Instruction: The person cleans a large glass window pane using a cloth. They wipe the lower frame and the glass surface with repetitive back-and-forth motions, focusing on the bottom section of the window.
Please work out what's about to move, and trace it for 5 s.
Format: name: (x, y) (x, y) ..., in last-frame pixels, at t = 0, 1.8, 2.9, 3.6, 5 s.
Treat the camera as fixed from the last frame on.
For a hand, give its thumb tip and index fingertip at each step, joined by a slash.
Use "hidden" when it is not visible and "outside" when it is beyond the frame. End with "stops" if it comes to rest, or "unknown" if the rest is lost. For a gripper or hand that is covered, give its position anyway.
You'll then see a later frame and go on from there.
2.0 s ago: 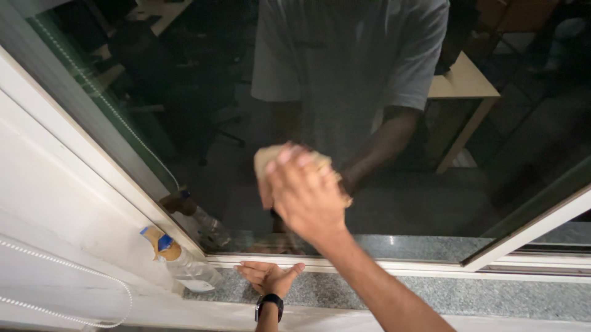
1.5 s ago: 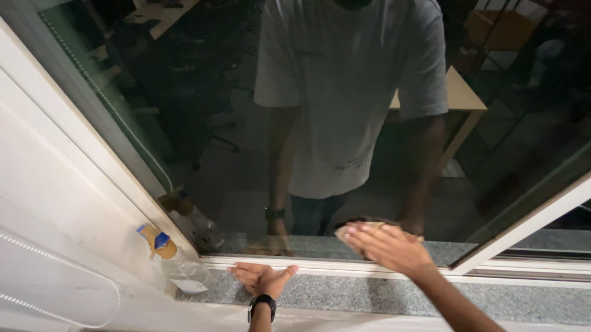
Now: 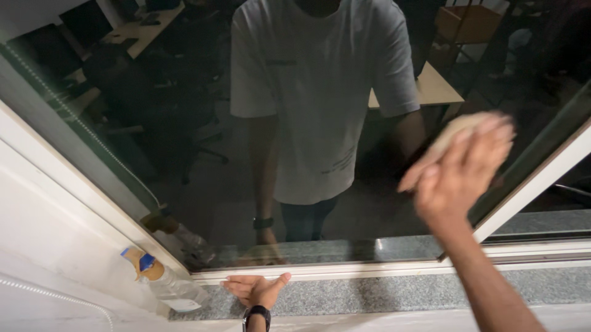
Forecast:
beige cleaning cloth: (462, 140) hidden hidden (415, 200) (361, 263)
right hand: (440, 166)/(467, 131) (268, 260)/(255, 234) (458, 97)/(472, 75) (397, 219)/(403, 197) (382, 262)/(387, 262)

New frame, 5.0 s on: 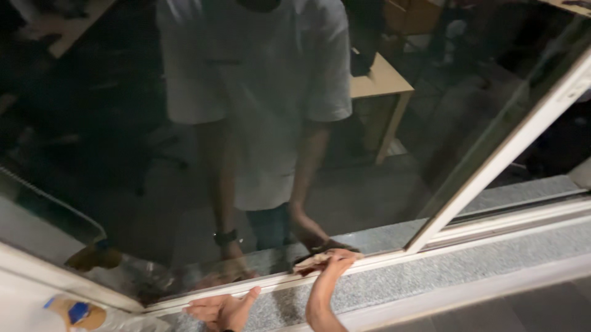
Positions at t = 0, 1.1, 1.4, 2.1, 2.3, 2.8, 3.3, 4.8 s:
beige cleaning cloth: (321, 261) (381, 223) (310, 246) (296, 143) (288, 87) (412, 173) (384, 173) (424, 167)
left hand: (247, 276)/(180, 297) (242, 274)/(175, 292) (226, 272)/(172, 303) (204, 270)/(167, 304) (212, 271)/(168, 307) (207, 270)/(169, 304) (247, 293)/(183, 306) (243, 293)/(175, 311)
right hand: (341, 258)/(346, 256) (364, 230)/(398, 223) (300, 262)/(297, 243) (466, 9)/outside (276, 145)/(275, 98) (391, 193)/(415, 163) (349, 195)/(385, 165) (414, 146)/(453, 116)

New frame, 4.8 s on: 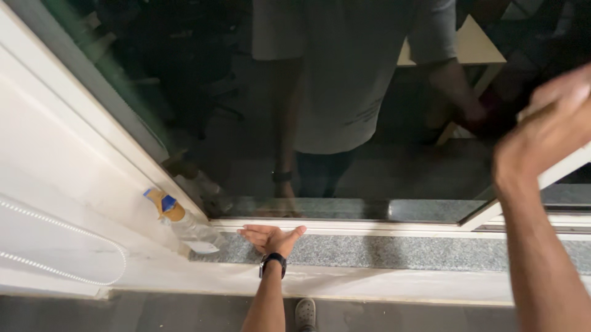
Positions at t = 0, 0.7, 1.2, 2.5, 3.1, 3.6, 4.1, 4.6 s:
beige cleaning cloth: (547, 106) (363, 208) (349, 229) (381, 230) (434, 247) (424, 247) stops
right hand: (540, 79)/outside (358, 229)/(340, 209) (363, 238)/(328, 227) (380, 243)/(358, 219) (444, 255)/(438, 222) (422, 272)/(429, 236) (427, 269)/(430, 239) (424, 261)/(426, 235)

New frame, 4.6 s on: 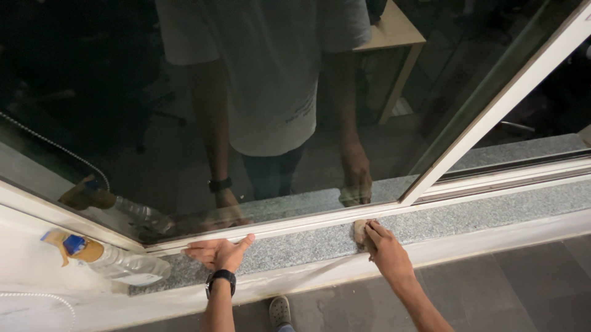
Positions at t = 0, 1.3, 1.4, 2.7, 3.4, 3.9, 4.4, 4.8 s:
beige cleaning cloth: (365, 234) (375, 249) (375, 249) (377, 224) (367, 226) (330, 230) (343, 221) (392, 209)
right hand: (369, 247)/(368, 223) (360, 238)/(364, 219) (360, 237)/(365, 219) (372, 215)/(373, 211) (365, 218)/(363, 212) (328, 229)/(326, 221) (345, 229)/(343, 221) (393, 218)/(390, 206)

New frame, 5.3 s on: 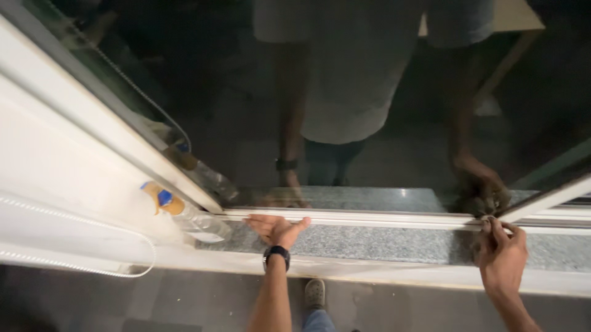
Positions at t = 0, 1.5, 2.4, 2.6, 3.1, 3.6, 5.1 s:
beige cleaning cloth: (484, 236) (461, 248) (442, 236) (442, 235) (435, 228) (454, 221) (419, 93)
right hand: (483, 227)/(495, 224) (475, 234)/(476, 235) (432, 241)/(460, 226) (431, 242)/(460, 227) (422, 230)/(455, 214) (431, 222)/(473, 210) (371, 123)/(368, 96)

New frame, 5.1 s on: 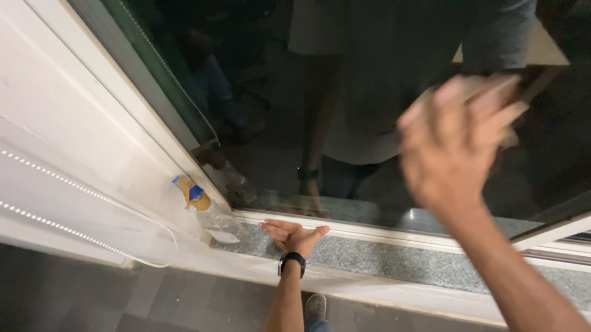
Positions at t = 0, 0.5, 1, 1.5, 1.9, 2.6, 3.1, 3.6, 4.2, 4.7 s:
beige cleaning cloth: (466, 111) (551, 130) outside (486, 162) outside (473, 170) outside (407, 168) outside (313, 117)
left hand: (327, 226)/(266, 222) (326, 224)/(265, 221) (324, 220)/(266, 219) (324, 227)/(265, 223) (322, 229)/(262, 225) (323, 228)/(268, 223) (322, 228)/(265, 223) (321, 222)/(261, 219) (314, 214)/(259, 218) (327, 227)/(266, 222)
right hand: (412, 136)/(414, 110) (494, 158)/(511, 128) (506, 42)/outside (463, 169)/(465, 142) outside (439, 190)/(436, 167) outside (387, 193)/(367, 164) outside (293, 150)/(262, 116)

